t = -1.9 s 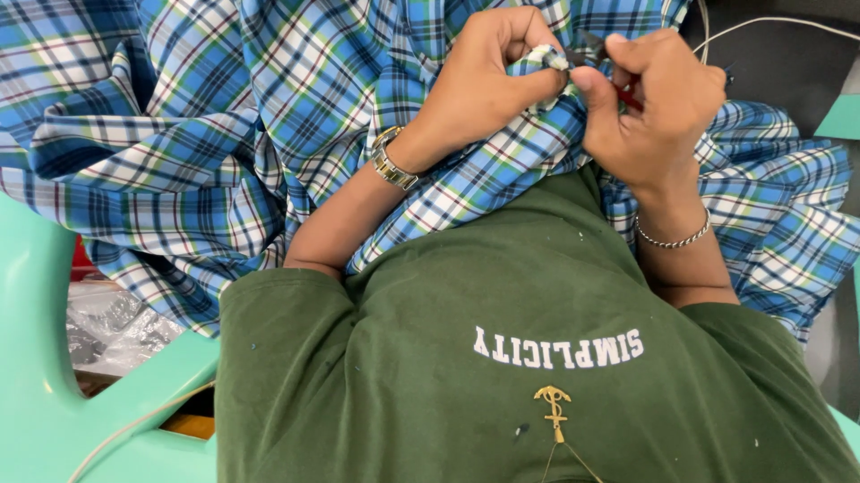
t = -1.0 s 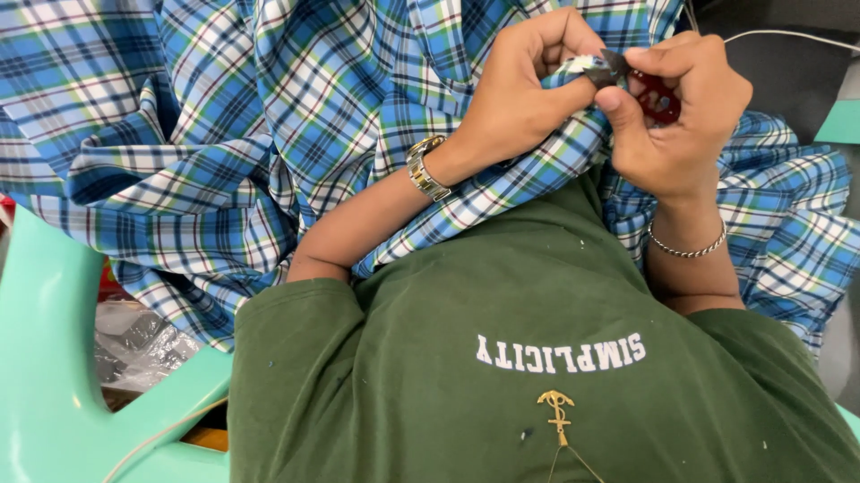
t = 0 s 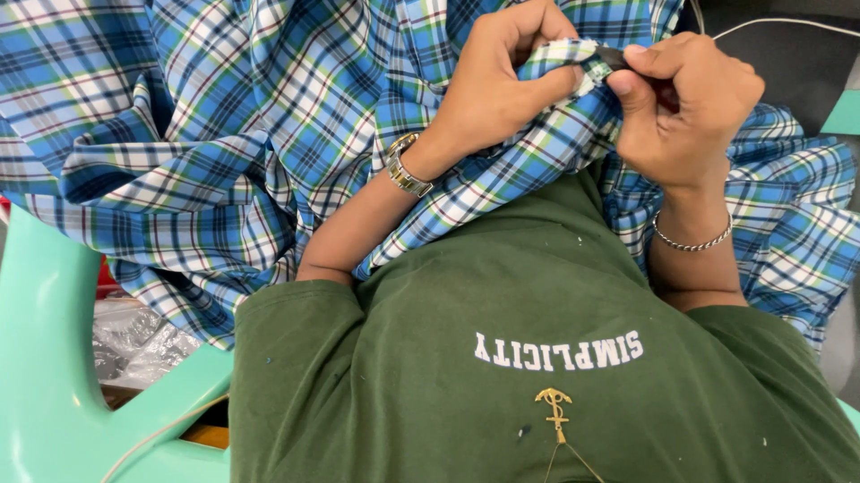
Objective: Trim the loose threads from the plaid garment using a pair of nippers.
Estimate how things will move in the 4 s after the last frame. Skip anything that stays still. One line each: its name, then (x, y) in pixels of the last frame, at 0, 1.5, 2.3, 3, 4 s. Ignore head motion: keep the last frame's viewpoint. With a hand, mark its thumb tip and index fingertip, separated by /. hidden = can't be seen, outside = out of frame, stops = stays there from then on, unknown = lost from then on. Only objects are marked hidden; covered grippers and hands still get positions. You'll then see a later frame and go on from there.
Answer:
red-handled nippers: (632, 70) (631, 86) (670, 110) (646, 91) (639, 89)
left hand: (579, 66)/(560, 67) (576, 70)/(582, 72) (572, 80)/(584, 68) (581, 82)/(588, 32) (581, 84)/(585, 40)
right hand: (617, 80)/(640, 60) (584, 98)/(625, 59) (610, 94)/(623, 96) (602, 110)/(645, 61) (594, 107)/(637, 65)

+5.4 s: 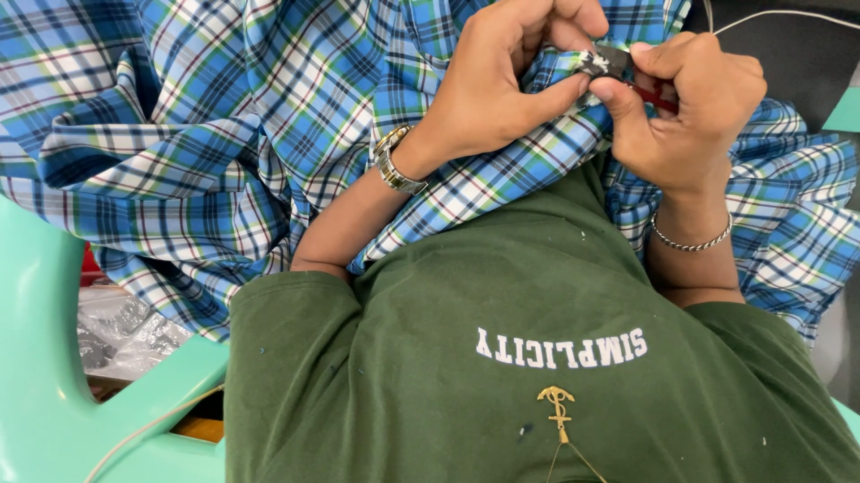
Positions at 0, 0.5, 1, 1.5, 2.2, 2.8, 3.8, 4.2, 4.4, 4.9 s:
blue plaid garment: (327, 114) (326, 114) (326, 116) (325, 117) (325, 117) (325, 118) (324, 118) (336, 103) (325, 91) (347, 79)
red-handled nippers: (640, 81) (641, 82) (634, 85) (635, 82) (634, 83) (632, 85) (621, 90) (692, 66) (815, 26) (652, 80)
left hand: (590, 72)/(597, 35) (591, 69)/(597, 32) (586, 67)/(596, 30) (583, 67)/(598, 31) (582, 72)/(601, 30) (577, 75)/(606, 32) (589, 66)/(617, 35) (556, 62)/(596, 29) (521, 36)/(524, 16) (542, 97)/(547, 72)
right hand: (593, 97)/(642, 59) (593, 100)/(641, 60) (590, 104)/(636, 64) (592, 90)/(638, 62) (596, 87)/(632, 72) (595, 92)/(632, 74) (579, 107)/(623, 73) (651, 80)/(688, 34) (772, 22)/(721, 23) (583, 92)/(597, 48)

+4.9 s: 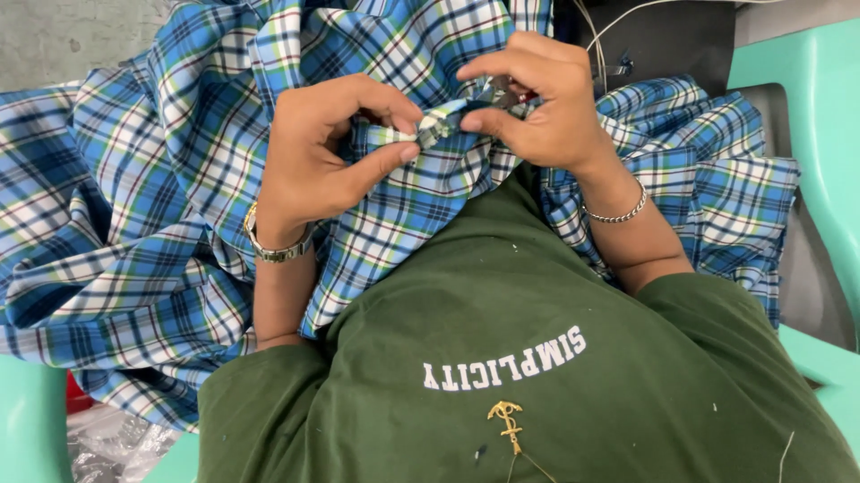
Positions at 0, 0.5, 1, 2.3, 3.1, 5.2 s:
red-handled nippers: (521, 97) (555, 121) (545, 120) (523, 109) (509, 122) hidden
left hand: (417, 140)/(414, 119) (383, 101)/(398, 116) (391, 103)/(413, 106) (407, 105)/(427, 128) (420, 112)/(436, 123) unknown
right hand: (466, 122)/(468, 82) (500, 101)/(532, 121) (507, 156)/(508, 105) (506, 163)/(504, 85) (483, 159)/(513, 109) unknown

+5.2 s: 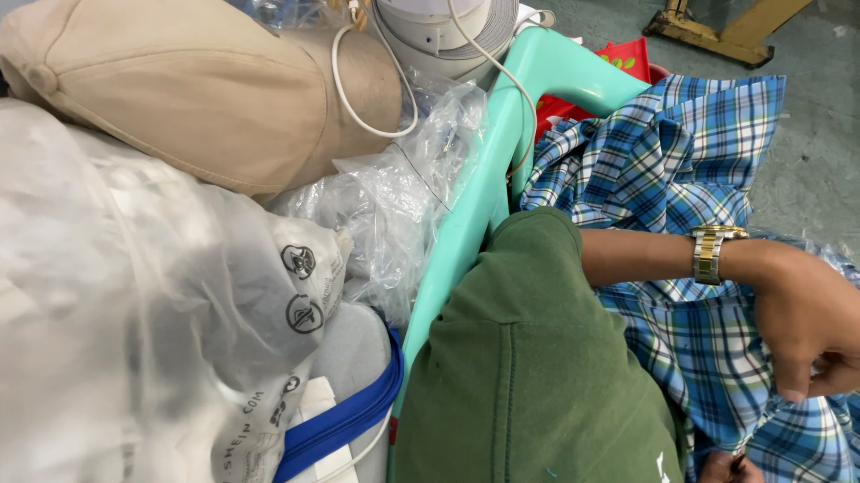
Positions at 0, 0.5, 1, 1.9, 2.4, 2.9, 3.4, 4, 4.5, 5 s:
blue plaid garment: hidden (695, 281) (654, 259) (600, 229) (605, 230) (603, 222) (633, 187) (630, 185) (623, 183) (620, 182)
red-handled nippers: hidden hidden (778, 386) (712, 288) (715, 288) (728, 287) (773, 275) (762, 269) stops

